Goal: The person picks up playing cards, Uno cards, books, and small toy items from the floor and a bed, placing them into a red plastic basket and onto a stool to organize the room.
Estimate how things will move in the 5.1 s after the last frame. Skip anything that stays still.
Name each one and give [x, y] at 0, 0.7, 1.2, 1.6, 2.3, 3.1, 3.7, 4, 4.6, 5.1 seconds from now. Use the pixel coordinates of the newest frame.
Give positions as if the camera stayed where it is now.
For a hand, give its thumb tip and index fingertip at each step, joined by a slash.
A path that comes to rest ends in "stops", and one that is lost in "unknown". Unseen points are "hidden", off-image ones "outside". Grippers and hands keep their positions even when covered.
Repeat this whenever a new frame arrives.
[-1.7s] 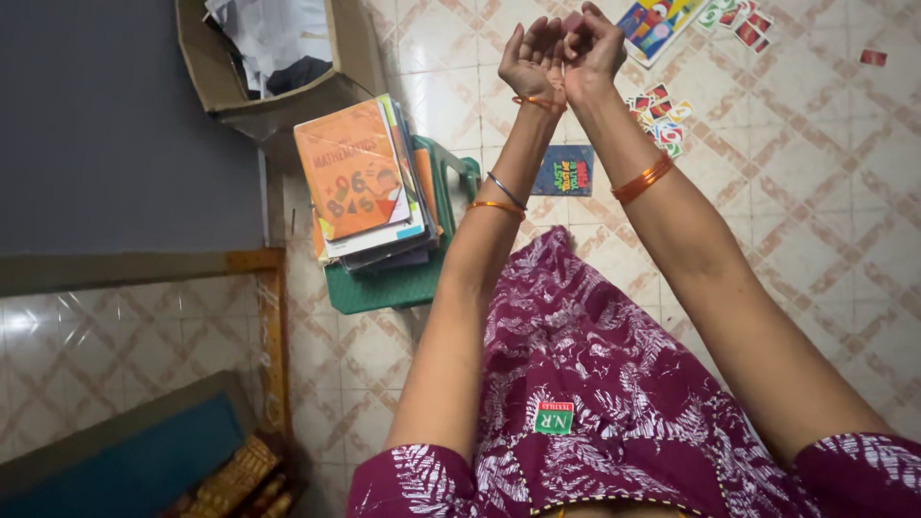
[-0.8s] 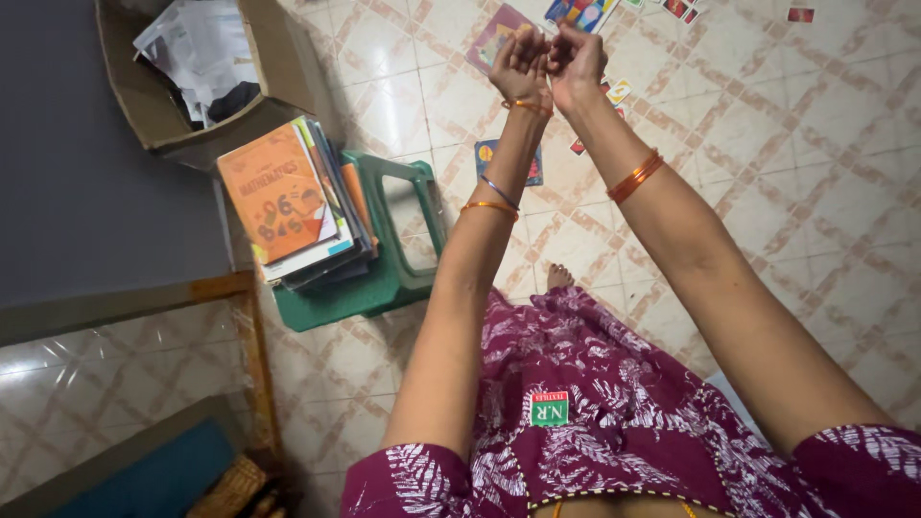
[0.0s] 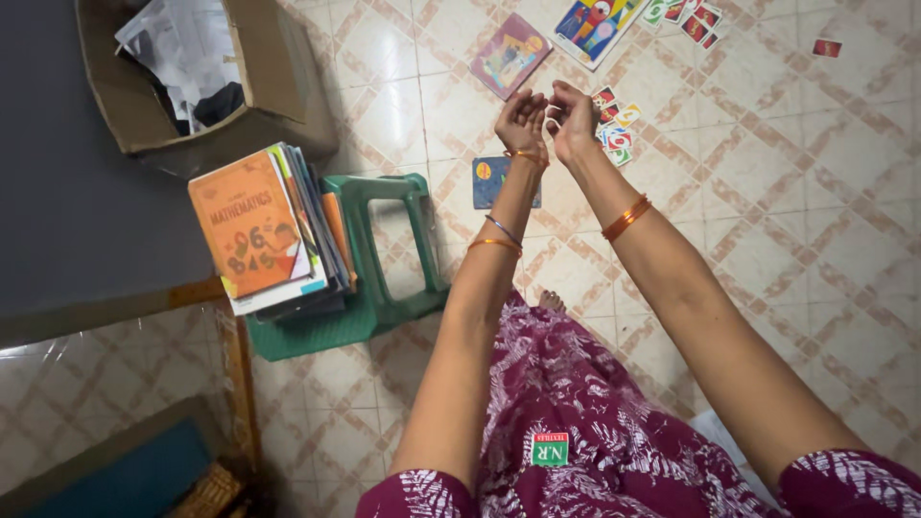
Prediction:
dark blue notebook with colorful 'Just Trust Me' lettering: [504, 183] [504, 183] [504, 183] [513, 189] [516, 180] [509, 119] [498, 90] [506, 91] [415, 151] [316, 185]
left hand: [513, 98]/[527, 91] [511, 120]/[515, 114] [497, 158]/[495, 153] [479, 181]/[468, 185] [482, 160]/[485, 173] [500, 74]/[485, 90] [436, 83]/[425, 103] [440, 88]/[434, 88] [364, 142]/[351, 141] [284, 178]/[275, 174]
right hand: [561, 90]/[558, 84] [535, 114]/[536, 107] [536, 151]/[544, 141] [551, 180]/[558, 175] [553, 175]/[558, 179] [529, 119]/[540, 109] [546, 55]/[550, 54] [558, 51]/[561, 53] [459, 87]/[474, 90] [366, 126]/[370, 130]

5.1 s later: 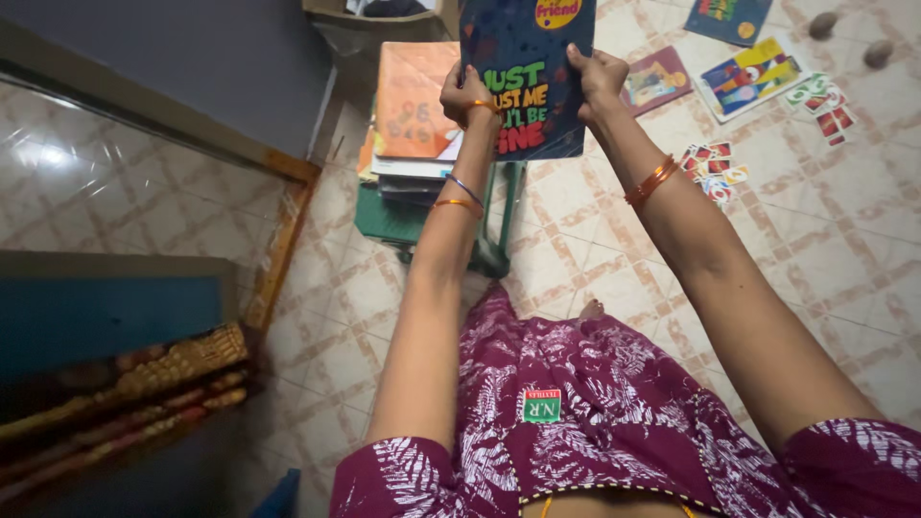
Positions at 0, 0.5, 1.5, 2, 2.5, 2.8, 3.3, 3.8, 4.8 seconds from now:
dark blue notebook with colorful 'Just Trust Me' lettering: [527, 66] [446, 89] [440, 109] [436, 103] [426, 98] stops
left hand: [469, 65]/[460, 61] [410, 87]/[399, 83] [427, 103]/[402, 97] [430, 95]/[398, 78] [454, 73]/[442, 72] [468, 60]/[481, 65] [553, 70]/[568, 74] [543, 90]/[547, 102] [642, 138]/[646, 149]
right hand: [569, 46]/[568, 53] [486, 84]/[487, 88] [476, 127]/[505, 93] [476, 121]/[506, 90] [470, 98]/[496, 68] [492, 82]/[507, 64] [591, 90]/[595, 87] [571, 103]/[569, 110] [655, 153]/[647, 157]

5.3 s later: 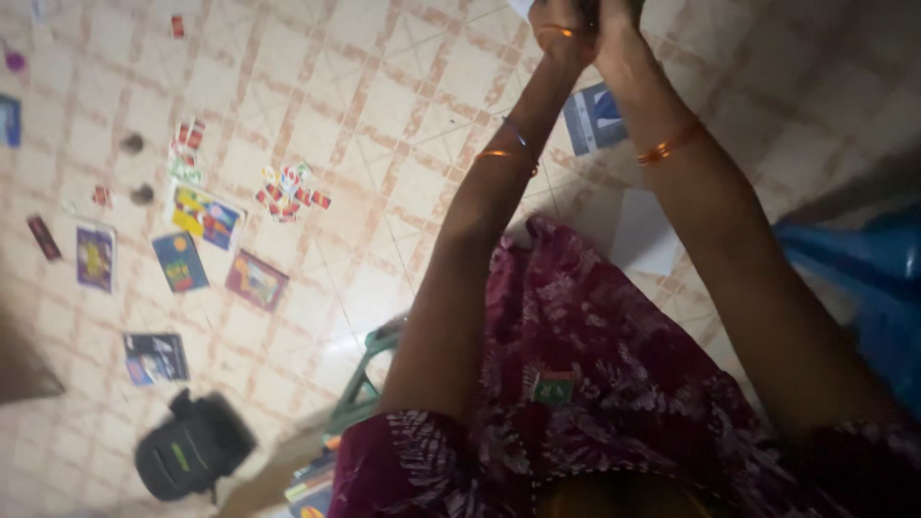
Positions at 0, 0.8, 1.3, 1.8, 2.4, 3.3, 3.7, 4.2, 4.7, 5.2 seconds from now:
gray-blue notebook with leaves and flowers on the cover: [603, 117] [603, 117] [603, 117] [603, 117] [603, 117] [602, 127] [598, 129] [607, 102] [618, 68] [604, 41]
right hand: outside outside outside [685, 27]/[679, 27] [645, 82]/[645, 82] [605, 154]/[608, 157] [611, 149]/[614, 154] [637, 119]/[642, 126] [644, 70]/[660, 76] [644, 16]/[663, 4]

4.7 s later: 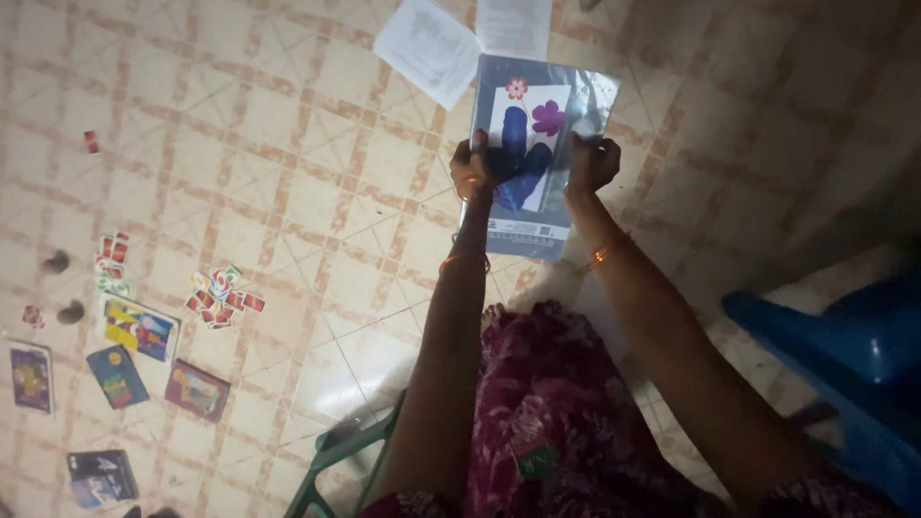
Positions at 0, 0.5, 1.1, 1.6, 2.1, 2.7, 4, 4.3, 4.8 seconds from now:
gray-blue notebook with leaves and flowers on the cover: [535, 155] [504, 142] [413, 157] [332, 236] [262, 349] [348, 324] [281, 416] [280, 409] [285, 406]
left hand: [481, 134]/[480, 143] [438, 125]/[444, 133] [352, 155]/[364, 162] [292, 245]/[280, 249] [249, 363]/[242, 364] [275, 336]/[265, 332] [250, 403]/[229, 422] [255, 389]/[232, 411] [263, 370]/[242, 405]
right hand: [577, 138]/[595, 142] [559, 95]/[577, 81] [462, 73]/[467, 50] [353, 127]/[349, 107] [243, 248]/[241, 239] [326, 190]/[318, 170] [261, 293]/[244, 274] [270, 304]/[252, 280] [264, 308]/[245, 291]

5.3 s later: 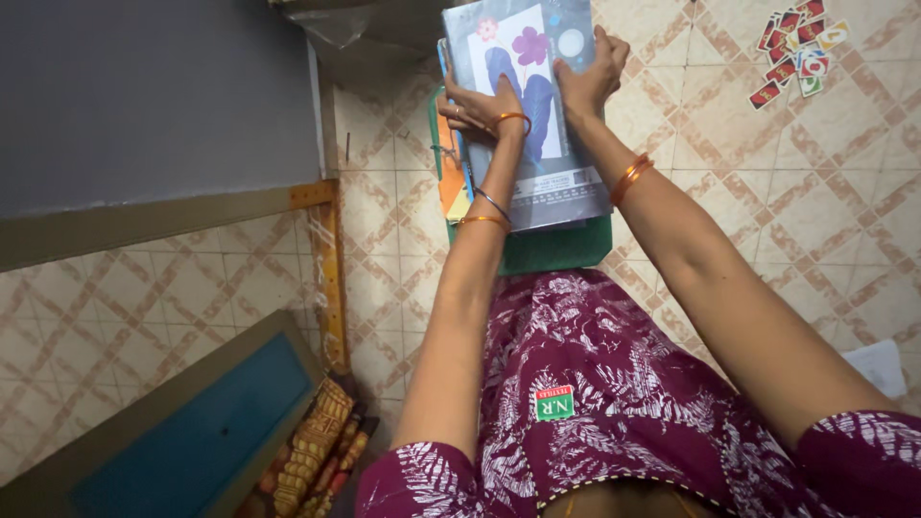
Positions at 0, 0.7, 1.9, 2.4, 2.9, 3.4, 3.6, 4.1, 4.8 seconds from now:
left hand: [502, 74]/[447, 72] [523, 11]/[542, 4] [878, 94]/[891, 97] outside outside outside outside outside outside/[910, 6]
right hand: [559, 64]/[598, 28] [575, 28]/[582, 6] outside/[920, 129] outside outside outside outside outside outside

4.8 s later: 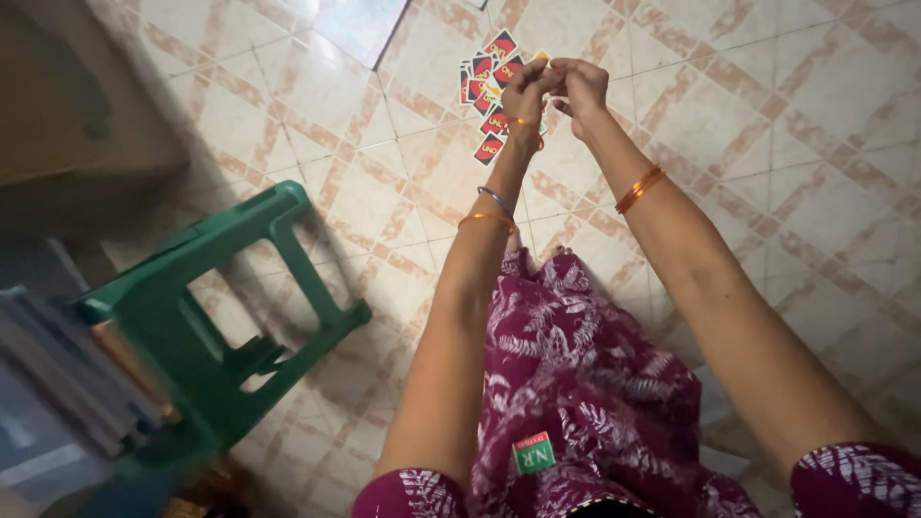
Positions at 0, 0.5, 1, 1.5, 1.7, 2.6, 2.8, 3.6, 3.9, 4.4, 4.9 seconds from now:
bunch of Uno cards with a red 8 on top: [534, 109] [535, 110] [537, 108] [538, 100] [543, 88] outside outside outside outside outside outside
left hand: [550, 76]/[544, 63] [527, 106]/[510, 107] [533, 112]/[510, 110] [533, 101]/[520, 107] [536, 92]/[525, 98] outside outside outside outside outside outside
right hand: [564, 72]/[554, 66] [541, 112]/[549, 99] [541, 117]/[559, 106] [544, 110]/[551, 93] [548, 101]/[556, 83] [594, 24]/outside outside outside outside outside outside

